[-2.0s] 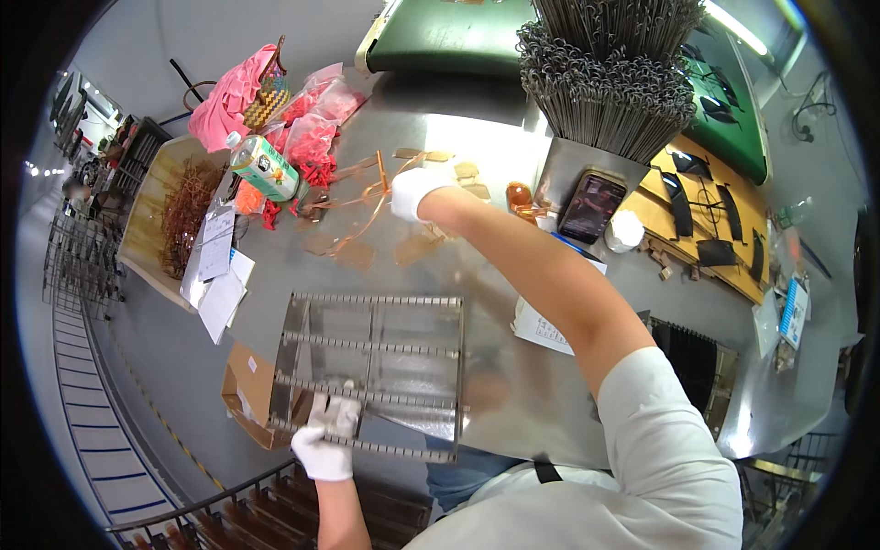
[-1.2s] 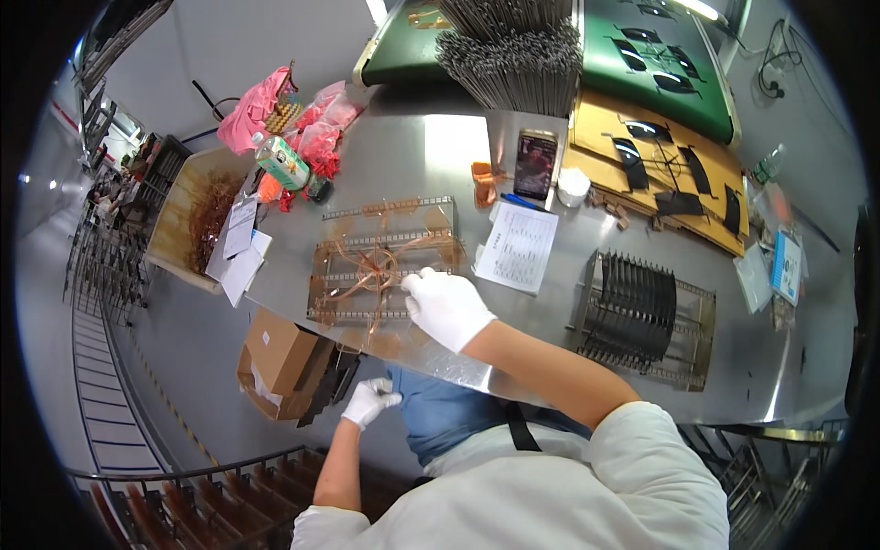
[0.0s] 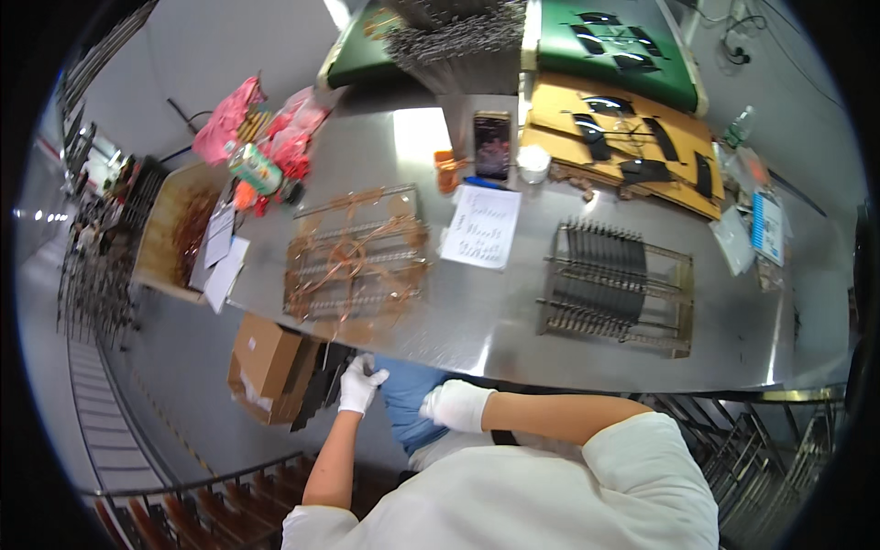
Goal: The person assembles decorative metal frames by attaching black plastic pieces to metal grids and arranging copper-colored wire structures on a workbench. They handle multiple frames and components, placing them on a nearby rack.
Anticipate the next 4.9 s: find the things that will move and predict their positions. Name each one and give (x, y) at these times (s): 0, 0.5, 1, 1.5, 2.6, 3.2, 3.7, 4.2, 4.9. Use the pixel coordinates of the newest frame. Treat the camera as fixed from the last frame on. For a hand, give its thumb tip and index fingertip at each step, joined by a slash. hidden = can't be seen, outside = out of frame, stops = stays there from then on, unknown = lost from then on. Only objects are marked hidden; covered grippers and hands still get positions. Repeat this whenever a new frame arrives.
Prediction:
black cross-shaped lens sprue: (626, 136) (626, 135) (677, 135) (753, 245) (334, 222) (336, 263) (338, 323) (328, 312) (435, 332)
curved black lens: hidden hidden hidden hidden (449, 129) (428, 159) (623, 263) (632, 295) (620, 296)
curved black lens: hidden hidden hidden hidden (235, 109) (208, 178) (299, 156) (301, 170) (458, 210)
curved black lens: hidden hidden hidden hidden (243, 362) (254, 398) (222, 358) (225, 357) (300, 293)
left hand: (382, 371)/(371, 363) (392, 395)/(378, 390) (543, 336)/(530, 331) (562, 289)/(565, 251) (349, 260)/(306, 122) (353, 299)/(305, 168) (296, 374)/(344, 238) (298, 341)/(325, 220) (387, 297)/(481, 288)
right hand: (437, 414)/(435, 413) (665, 189)/(642, 157) (720, 236)/(710, 186) (710, 378)/(733, 342) (623, 292)/(606, 283) (615, 297)/(656, 226) (619, 309)/(612, 266) (635, 290)/(619, 309) (605, 308)/(641, 230)

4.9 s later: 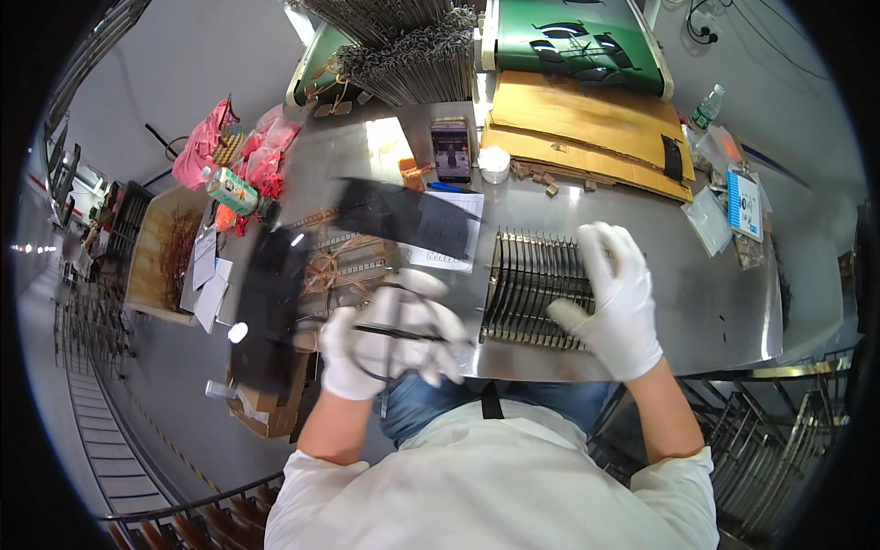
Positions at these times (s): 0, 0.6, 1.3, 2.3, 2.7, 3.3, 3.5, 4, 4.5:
black cross-shaped lens sprue: (395, 333) (365, 343) (483, 358) hidden hidden hidden hidden hidden hidden
black cross-shaped lens sprue: (580, 49) (580, 49) (580, 49) (580, 49) (580, 49) (586, 87) (595, 104) (604, 221) (512, 190)
curved black lens: (406, 220) (629, 286) hidden hidden hidden hidden hidden hidden hidden
curved black lens: (271, 305) (292, 255) (467, 246) (602, 289) hidden hidden hidden hidden hidden
curved black lens: hidden hidden hidden hidden hidden hidden hidden (660, 325) (640, 272)
left hand: (343, 304)/(436, 290) (294, 296)/(406, 340) (504, 303)/(517, 379) (547, 185)/(546, 149) (450, 327)/(441, 336) (452, 341)/(445, 347) (452, 338)/(448, 341) (640, 264)/(603, 169) (557, 213)/(538, 116)
right hand: (565, 301)/(593, 223) (630, 285)/(615, 321) (582, 290)/(587, 206) (591, 298)/(612, 268) (595, 187)/(600, 151) (610, 133)/(601, 114) (614, 160)/(612, 133) (670, 314)/(664, 275) (639, 303)/(643, 249)

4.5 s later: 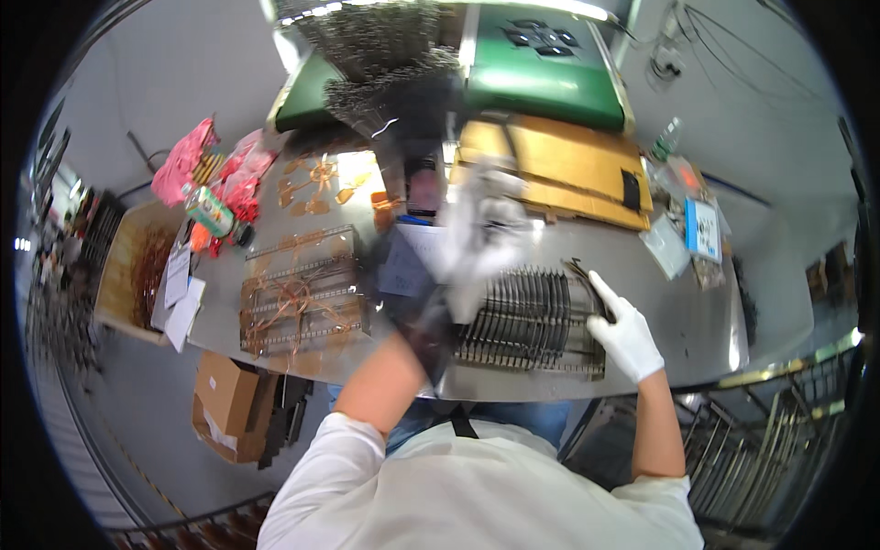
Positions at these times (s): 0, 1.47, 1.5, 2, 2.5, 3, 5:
black cross-shaped lens sprue: (474, 220) (489, 320) (489, 317) (356, 298) (350, 300) (440, 370) hidden
curved black lens: hidden (539, 286) (544, 310) (588, 311) (578, 314) (572, 306) hidden
curved black lens: hidden (449, 208) (456, 204) (355, 179) (336, 196) (516, 349) hidden
curved black lens: hidden (353, 336) (353, 321) (259, 304) (250, 317) (382, 326) (630, 293)
left hand: (514, 239)/(499, 155) (449, 339)/(488, 276) (446, 350)/(502, 287) (314, 308)/(365, 234) (313, 303)/(361, 245) (414, 395)/(476, 380) (279, 264)/(313, 230)
right hand: (594, 321)/(596, 271) (528, 350)/(543, 270) (525, 360)/(524, 283) (594, 306)/(574, 336) (569, 315)/(591, 288) (520, 370)/(501, 322) (632, 300)/(608, 335)

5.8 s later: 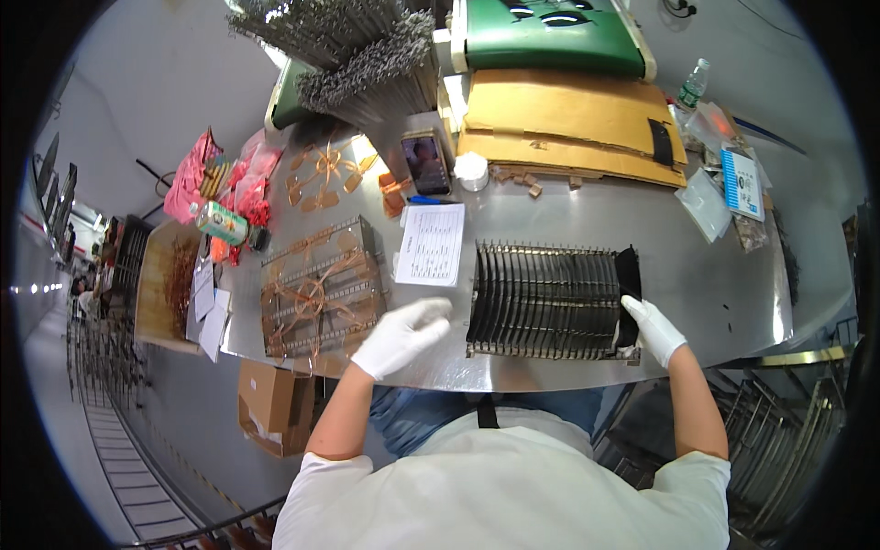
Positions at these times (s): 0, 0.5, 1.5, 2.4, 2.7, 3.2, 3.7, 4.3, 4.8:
amber plastic sprue with lenses: (312, 301) (312, 301) (312, 301) (312, 301) (312, 301) (312, 301) (312, 301) (303, 306) (238, 328)
amber plastic sprue with lenses: (327, 165) (327, 165) (324, 168) (262, 197) (228, 360) (228, 404) (237, 394) (199, 441) (213, 407)
left hand: (445, 328)/(445, 308) (483, 355)/(469, 353) (420, 386)/(409, 394) (384, 392)/(388, 389) (237, 354)/(207, 332) (245, 410)/(215, 354) (273, 383)/(239, 358) (187, 441)/(183, 414) (211, 405)/(201, 370)
right hand: (625, 295)/(615, 310) (636, 260)/(654, 212) (312, 184)/(321, 184) (272, 209)/(282, 203) (267, 375)/(262, 353) (265, 422)/(230, 361) (247, 374)/(249, 365) (304, 286)/(307, 254) (246, 329)/(243, 325)

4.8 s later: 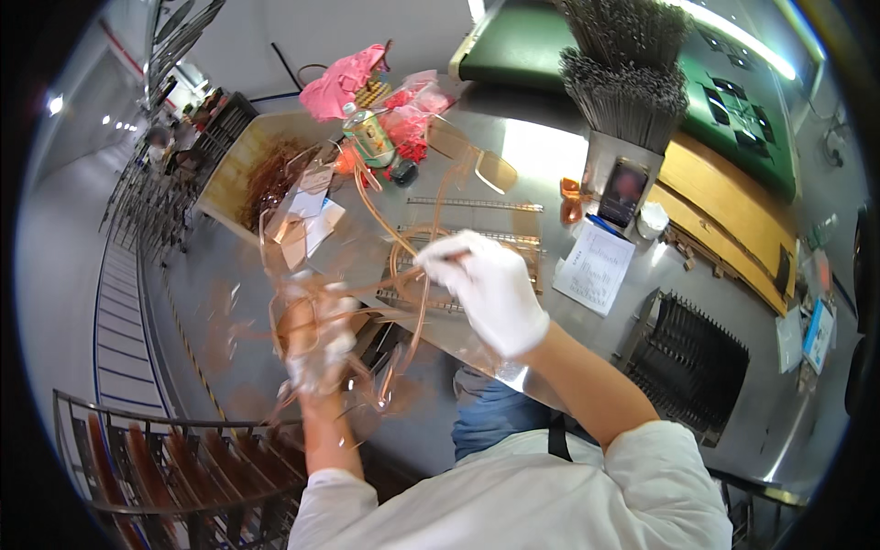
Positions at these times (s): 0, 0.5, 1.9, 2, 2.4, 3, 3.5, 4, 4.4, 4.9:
amber plastic sprue with lenses: (419, 261) (485, 283) (384, 229) (416, 240) (435, 286) (330, 290) (347, 314) (101, 276) hidden hidden
amber plastic sprue with lenses: (314, 330) (478, 277) (381, 229) (413, 240) (433, 287) (330, 292) (344, 315) (101, 276) hidden hidden
stack of amber lenses: hidden hidden (629, 393) (622, 300) (580, 360) (532, 398) (483, 368) (557, 359) (514, 334) (442, 326)
left hand: (302, 322)/(304, 276) (460, 238)/(486, 219) (385, 247)/(391, 200) (416, 256)/(433, 219) (430, 310)/(460, 293) (307, 320)/(335, 232) (320, 288)/(351, 285) (126, 234)/(113, 234) (484, 372)/(503, 321) (457, 359)/(471, 337)
right hand: (431, 268)/(424, 260) (505, 315)/(495, 305) (544, 336)/(530, 302) (604, 228)/(562, 232) (534, 361)/(496, 348) (521, 330)/(476, 336) (491, 349)/(494, 343) (530, 386)/(530, 366) (486, 354)/(513, 292) (474, 390)/(438, 328)

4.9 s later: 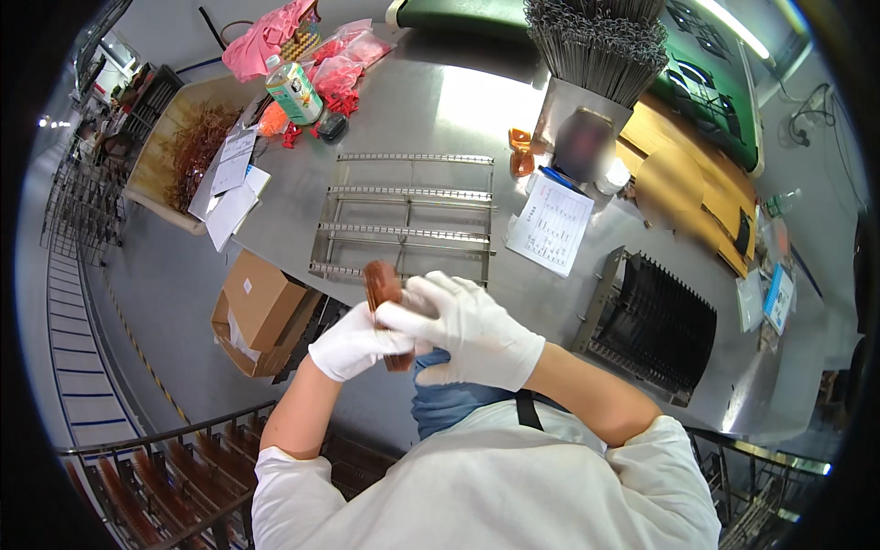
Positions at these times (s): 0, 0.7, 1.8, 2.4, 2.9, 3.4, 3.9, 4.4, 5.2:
slotted metal rack: (407, 220) (407, 220) (409, 239) (410, 240) (409, 240) (407, 245) (410, 241) stops
stack of amber lenses: (389, 313) (379, 184) (313, 199) (335, 203) (339, 204) (328, 213) stops
left hand: (409, 342)/(421, 313) (391, 278)/(375, 245) (405, 312)/(389, 300) (404, 313)/(390, 302) (404, 313)/(389, 301) (406, 313)/(390, 300) (404, 315)/(390, 302) stops
right hand: (432, 373)/(382, 310) (392, 200)/(393, 168) (312, 234)/(314, 203) (340, 247)/(336, 205) (354, 247)/(345, 196) (343, 245)/(329, 186) (331, 251)/(311, 204) (325, 238)/(320, 193) (316, 225)/(318, 185)

